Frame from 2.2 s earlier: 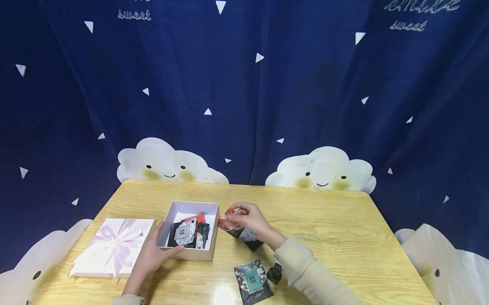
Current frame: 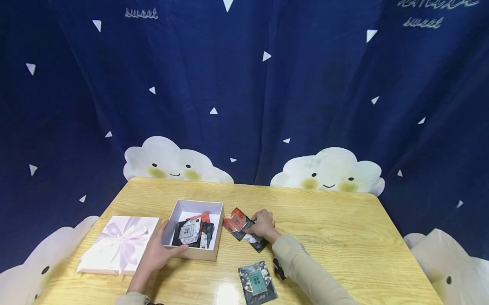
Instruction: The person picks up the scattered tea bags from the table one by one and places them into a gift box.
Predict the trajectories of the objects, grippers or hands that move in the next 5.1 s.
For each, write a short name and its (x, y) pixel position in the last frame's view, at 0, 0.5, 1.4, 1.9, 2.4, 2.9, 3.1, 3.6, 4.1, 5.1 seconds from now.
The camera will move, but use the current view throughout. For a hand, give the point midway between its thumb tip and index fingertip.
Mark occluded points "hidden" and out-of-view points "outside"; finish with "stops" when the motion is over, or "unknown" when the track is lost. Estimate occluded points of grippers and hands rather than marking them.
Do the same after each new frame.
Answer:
red and black tea bag: (238, 224) (239, 222) (241, 217) (242, 211) (237, 208) (218, 213) (211, 215) (200, 218) (193, 224) (193, 224)
right hand: (251, 227) (254, 221) (257, 210) (259, 205) (255, 202) (237, 205) (230, 206) (217, 210) (219, 211) (237, 214)

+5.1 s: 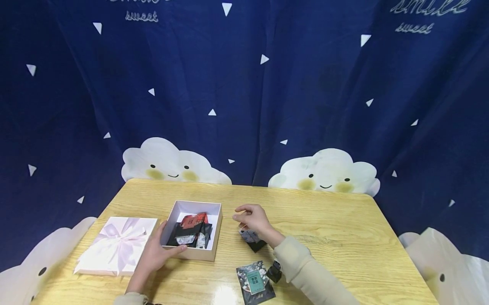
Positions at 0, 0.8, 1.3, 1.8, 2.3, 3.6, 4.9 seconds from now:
white and black tea bag: (253, 239) (253, 239) (257, 235) (256, 232) (260, 226) (272, 210) (243, 202)
right hand: (235, 214) (257, 222) (259, 228) (259, 228) (267, 220) (285, 205) (257, 195)

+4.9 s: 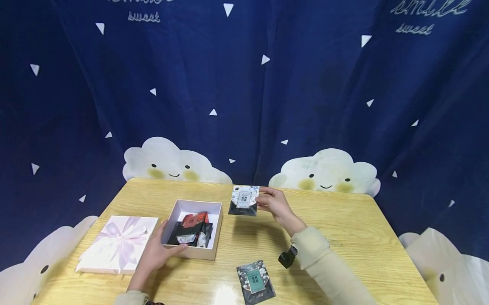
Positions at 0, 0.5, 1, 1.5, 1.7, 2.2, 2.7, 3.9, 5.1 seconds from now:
white and black tea bag: (244, 201) (227, 202) (209, 208) (200, 216) (197, 218) (191, 226) stops
right hand: (258, 195) (241, 196) (223, 201) (213, 210) (211, 212) (214, 216) (226, 222) (257, 243) (261, 272)

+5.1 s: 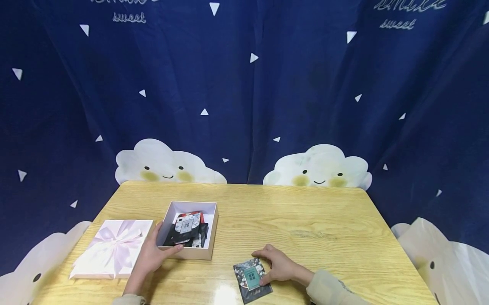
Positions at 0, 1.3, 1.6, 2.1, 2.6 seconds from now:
green and black tea bag: (252, 280) (256, 268) (255, 264) (249, 253) (240, 239)
right hand: (257, 269) (264, 251) (264, 247) (260, 238) (253, 226)

